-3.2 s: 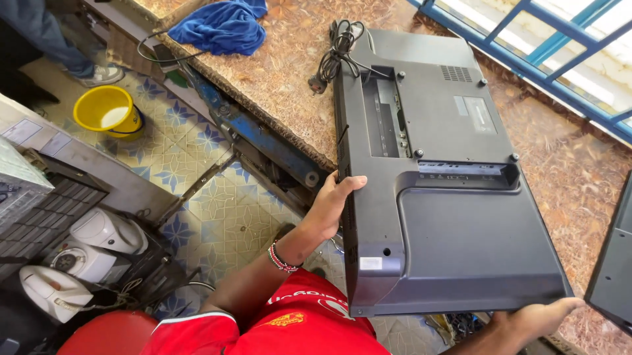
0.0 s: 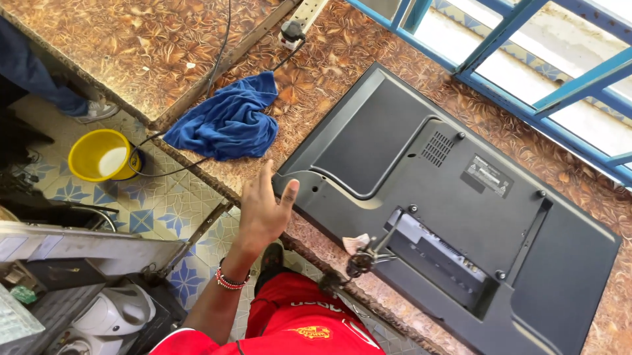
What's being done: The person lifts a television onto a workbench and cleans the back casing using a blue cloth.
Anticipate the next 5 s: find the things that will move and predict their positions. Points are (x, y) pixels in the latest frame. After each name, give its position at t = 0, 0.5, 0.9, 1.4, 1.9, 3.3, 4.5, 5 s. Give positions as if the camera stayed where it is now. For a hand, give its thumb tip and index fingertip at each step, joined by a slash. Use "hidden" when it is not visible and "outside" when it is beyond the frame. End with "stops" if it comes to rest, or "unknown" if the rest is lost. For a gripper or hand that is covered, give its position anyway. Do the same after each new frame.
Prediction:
blue cloth: (227, 123) (227, 123) (234, 111) (399, 160) (350, 124) (337, 157) (320, 164) (344, 122)
left hand: (296, 176)/(271, 161) (258, 155)/(243, 120) (229, 110)/(221, 85) (298, 192)/(315, 161) (279, 193)/(286, 172) (276, 192)/(277, 182) (275, 192)/(269, 186) (270, 190)/(269, 175)

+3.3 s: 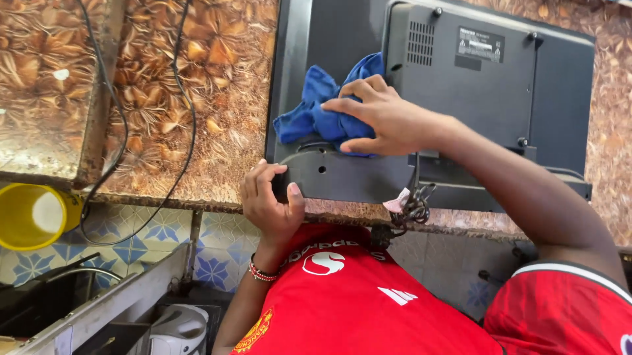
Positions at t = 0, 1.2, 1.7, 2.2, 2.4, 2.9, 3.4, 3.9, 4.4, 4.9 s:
blue cloth: (331, 106) (309, 122) (312, 56) (357, 101) (376, 78) (387, 93) (381, 100) (393, 25) (360, 18) outside
left hand: (293, 186)/(284, 172) (287, 183)/(273, 177) (284, 187)/(272, 170) (284, 187)/(281, 173) (283, 187)/(281, 173) (285, 186)/(281, 174) (287, 184)/(281, 172) (284, 185)/(282, 171) stops
right hand: (343, 149)/(328, 106) (273, 182)/(280, 154) (272, 118)/(285, 91) (379, 152)/(372, 143) (389, 113)/(383, 108) (410, 125)/(404, 128) (391, 138)/(387, 124) (363, 54)/(370, 39) (311, 34)/outside (252, 1)/outside

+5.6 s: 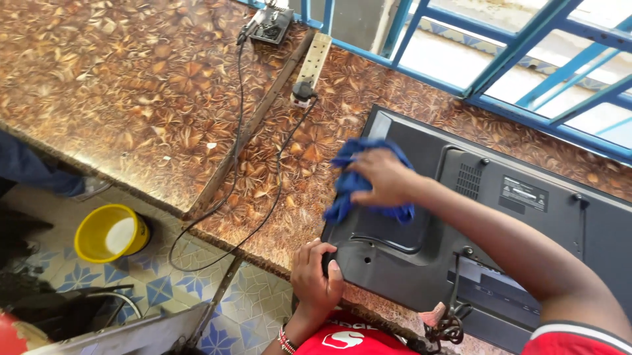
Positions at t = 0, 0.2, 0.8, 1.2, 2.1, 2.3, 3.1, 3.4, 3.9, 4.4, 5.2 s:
blue cloth: (369, 179) (395, 135) (401, 133) (396, 120) (512, 150) (593, 182) (528, 162) (413, 128) (415, 127) (573, 177) (554, 162)
right hand: (350, 200)/(346, 168) (373, 128)/(386, 107) (381, 142)/(400, 101) (386, 130)/(390, 107) (515, 153)/(508, 139) (598, 185)/(587, 173) (527, 154)/(508, 152) (393, 120)/(396, 111) (409, 131)/(410, 120) (570, 167)/(568, 168) (559, 162)/(565, 160)

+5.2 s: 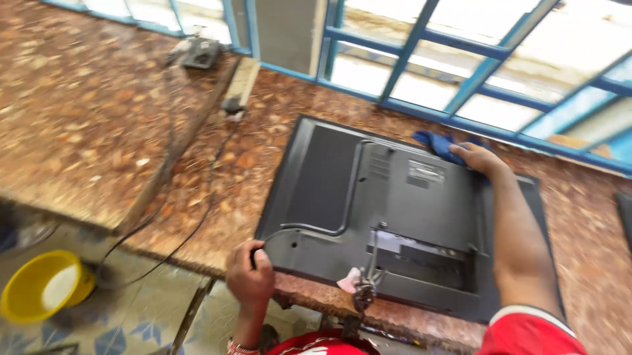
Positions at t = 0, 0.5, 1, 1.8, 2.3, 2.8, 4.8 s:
blue cloth: (449, 148) (515, 172) (501, 171) (375, 140) (384, 147) (469, 174) (493, 165)
right hand: (450, 146)/(459, 146) (506, 157)/(527, 165) (497, 160)/(509, 159) (370, 136)/(367, 129) (389, 142)/(395, 139) (454, 158)/(472, 150) (495, 161)/(504, 159)

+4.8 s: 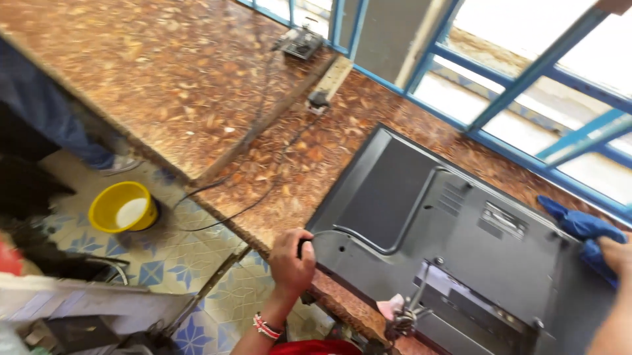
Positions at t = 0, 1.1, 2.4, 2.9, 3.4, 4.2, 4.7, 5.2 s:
blue cloth: (591, 235) (611, 254) (586, 291) (611, 284) (621, 259) outside outside (623, 328)
left hand: (305, 244)/(309, 238) (320, 239)/(321, 235) (324, 243)/(321, 243) unknown
right hand: (596, 232)/(608, 233) (613, 240)/(629, 240) (556, 289)/(567, 267) (627, 286)/outside outside (625, 353)/outside outside (605, 336)/outside

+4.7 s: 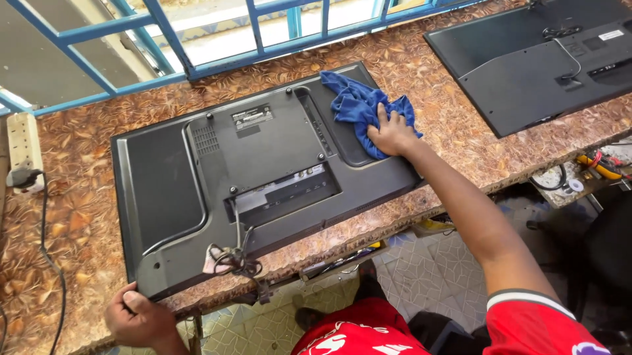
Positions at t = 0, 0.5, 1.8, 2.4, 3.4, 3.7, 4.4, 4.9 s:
blue cloth: (370, 113) (364, 110) (342, 110) (339, 103) (370, 136) (374, 141) (393, 112) (368, 139)
left hand: (128, 299)/(135, 287) (333, 272)/(302, 253) (324, 208)/(323, 205) (324, 206)/(323, 203) (349, 208)/(327, 189) stops
right hand: (367, 124)/(381, 102) (361, 124)/(365, 100) (343, 107)/(324, 103) (338, 118)/(315, 99) (376, 154)/(361, 159) (364, 164)/(339, 130) (386, 103)/(375, 102) (355, 151)/(340, 144)

